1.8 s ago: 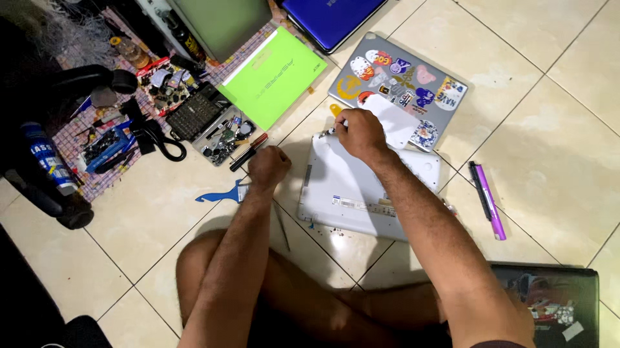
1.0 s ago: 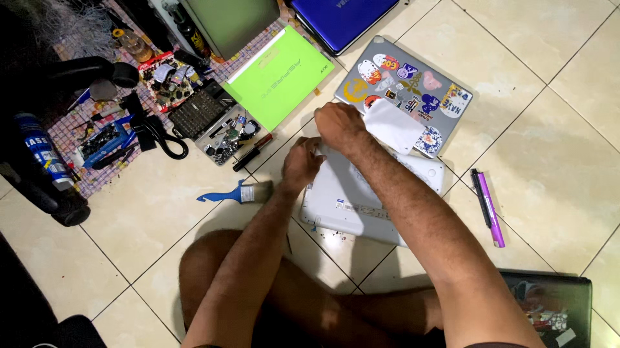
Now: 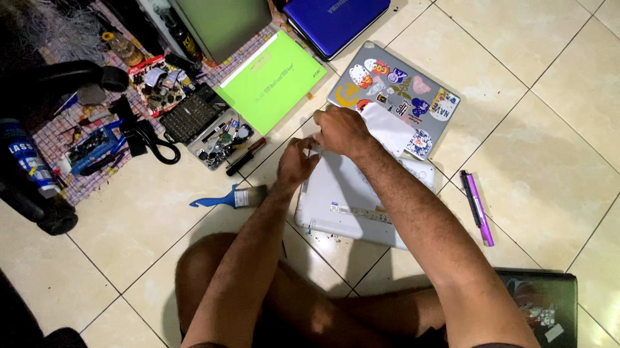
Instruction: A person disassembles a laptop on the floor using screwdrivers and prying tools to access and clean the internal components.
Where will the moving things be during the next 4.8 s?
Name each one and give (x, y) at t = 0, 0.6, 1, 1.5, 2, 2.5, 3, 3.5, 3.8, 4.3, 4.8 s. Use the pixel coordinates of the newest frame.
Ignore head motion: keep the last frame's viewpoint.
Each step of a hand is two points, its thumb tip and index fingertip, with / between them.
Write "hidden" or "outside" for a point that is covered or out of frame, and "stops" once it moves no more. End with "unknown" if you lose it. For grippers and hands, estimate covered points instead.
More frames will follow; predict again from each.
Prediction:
silver precision screwdriver: (319, 135) (322, 130) (323, 133) (345, 125) (382, 140) (374, 145) (371, 144) stops
left hand: (316, 155)/(314, 141) (318, 149)/(317, 142) (316, 146)/(317, 142) (318, 145)/(313, 144) (313, 140)/(311, 140) (320, 145)/(311, 139) (294, 168)/(278, 169) (286, 164)/(282, 170) (291, 163)/(286, 166) (358, 150)/(362, 143) (362, 150)/(363, 140)
right hand: (320, 135)/(319, 127) (328, 135)/(318, 129) (328, 132)/(325, 131) (345, 128)/(340, 128) (382, 143)/(378, 141) (378, 141)/(377, 143) (374, 137)/(380, 139) (370, 142)/(371, 140) (366, 142)/(365, 141) (376, 147)/(368, 137) (370, 141)/(377, 132)

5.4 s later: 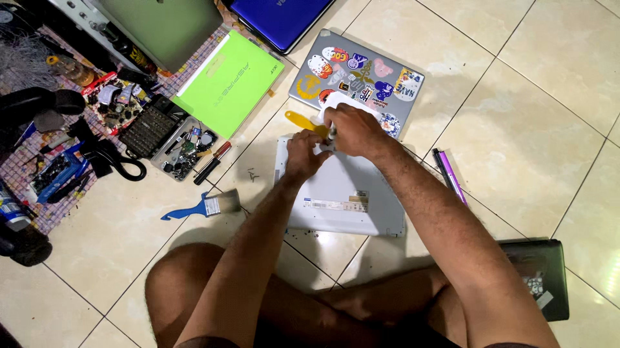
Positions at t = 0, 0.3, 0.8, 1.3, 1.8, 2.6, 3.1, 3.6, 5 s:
silver precision screwdriver: (332, 132) (333, 135) (364, 133) (377, 139) (365, 141) (367, 137) (364, 143) (364, 143) (380, 137)
left hand: (329, 153)/(325, 145) (330, 154)/(326, 146) (329, 144)/(325, 145) (272, 156)/(270, 154) (254, 171)/(256, 171) (365, 142)/(364, 137) (361, 148)/(360, 141) (355, 158)/(353, 144) (355, 150)/(353, 150)
right hand: (337, 137)/(330, 128) (338, 140)/(336, 130) (369, 130)/(366, 129) (383, 136)/(379, 132) (366, 130)/(375, 134) (367, 144)/(367, 126) (368, 148)/(361, 128) (371, 144)/(365, 134) (386, 136)/(382, 134)

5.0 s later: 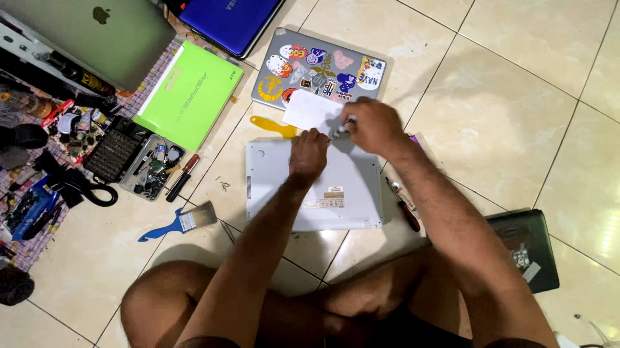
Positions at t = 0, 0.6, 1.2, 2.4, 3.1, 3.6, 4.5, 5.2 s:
silver precision screwdriver: (343, 128) (381, 131) (380, 133) (339, 131) (330, 134) (332, 133) (385, 132) (396, 136)
left hand: (326, 143)/(325, 144) (327, 141)/(328, 145) (332, 139)/(333, 144) (318, 144)/(324, 140) (324, 147)/(326, 142) (324, 146)/(326, 142) (345, 146)/(345, 138) (275, 147)/(273, 137)
right hand: (349, 126)/(345, 124) (379, 131)/(376, 127) (377, 134)/(375, 130) (344, 130)/(341, 127) (337, 136)/(331, 127) (331, 137)/(332, 129) (386, 134)/(383, 127) (398, 132)/(396, 129)

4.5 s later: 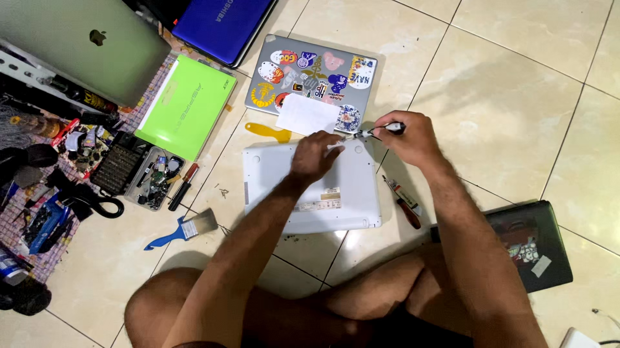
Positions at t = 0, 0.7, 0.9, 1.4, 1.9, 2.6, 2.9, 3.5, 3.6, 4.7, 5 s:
silver precision screwdriver: (378, 130) (391, 134) (388, 133) (378, 132) (387, 131) (371, 132) (375, 132) (371, 132) (369, 131) (378, 130) (377, 135)
left hand: (341, 147)/(341, 139) (273, 152)/(270, 142) (239, 166)/(239, 161) (226, 184)/(227, 184) (229, 182)/(228, 181) (356, 164)/(358, 160) (360, 169)/(361, 163) stops
right hand: (380, 133)/(376, 126) (394, 130)/(391, 127) (392, 131)/(390, 129) (382, 125)/(385, 123) (389, 122)/(398, 123) (378, 134)/(375, 128) (374, 128)/(383, 123) (375, 124)/(376, 122) (376, 133)/(364, 124) (375, 132)/(377, 123) (381, 126)/(379, 126)

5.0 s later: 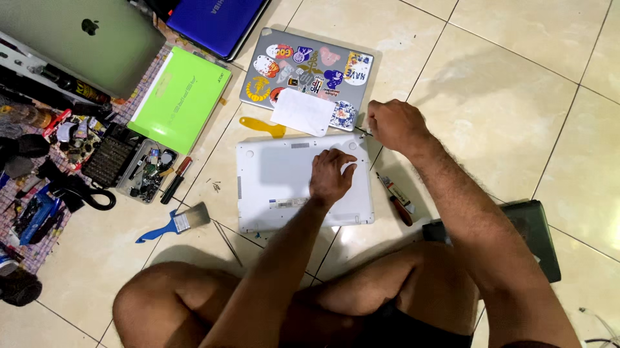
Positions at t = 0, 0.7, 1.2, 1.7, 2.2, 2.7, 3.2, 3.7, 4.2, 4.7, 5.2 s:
silver precision screwdriver: (370, 131) (369, 130) (371, 132) (397, 151) (382, 153) (365, 148) (365, 161) (365, 159) (364, 160) (364, 156) (365, 154)
left hand: (352, 165)/(353, 162) (359, 138)/(356, 140) (359, 139)/(358, 138) (354, 134)/(354, 136) (333, 130)/(327, 134) (228, 163)/(228, 165) (205, 182)/(210, 183) (206, 177)/(210, 175) (248, 163)/(239, 161) (363, 159)/(365, 150) (367, 174)/(357, 154)
right hand: (374, 122)/(373, 122) (374, 127)/(373, 117) (377, 125)/(374, 122) (394, 153)/(394, 148) (386, 153)/(385, 149) (372, 158)/(369, 152) (368, 158)/(375, 153) (371, 158)/(369, 154) (369, 148)/(371, 145) (363, 159)/(369, 140) (373, 162)/(362, 146)

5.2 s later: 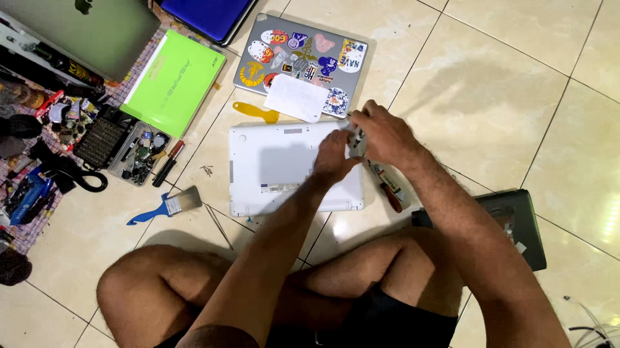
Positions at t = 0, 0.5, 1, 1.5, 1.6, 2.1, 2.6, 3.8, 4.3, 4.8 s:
white laptop: (295, 168) (295, 168) (295, 168) (295, 168) (295, 168) (295, 168) (293, 169) (298, 159) (298, 167) (279, 181)
silver precision screwdriver: (357, 136) (362, 140) (366, 140) (401, 131) (400, 136) (380, 146) (361, 153) (361, 153) (361, 153) hidden
left hand: (361, 160)/(351, 140) (356, 157)/(353, 145) (353, 155)/(353, 146) (352, 149)/(349, 148) (353, 148)/(350, 147) (257, 127)/(253, 133) (205, 164)/(204, 167) (219, 137)/(218, 138) (213, 154)/(212, 149) (201, 156)/(205, 147)
right hand: (366, 146)/(355, 130) (369, 140)/(360, 135) (370, 141)/(364, 134) (402, 130)/(398, 124) (401, 138)/(399, 132) (378, 149)/(378, 140) (332, 159)/(356, 140) (379, 173)/(383, 155) (391, 146)/(383, 144) (320, 174)/(325, 167)

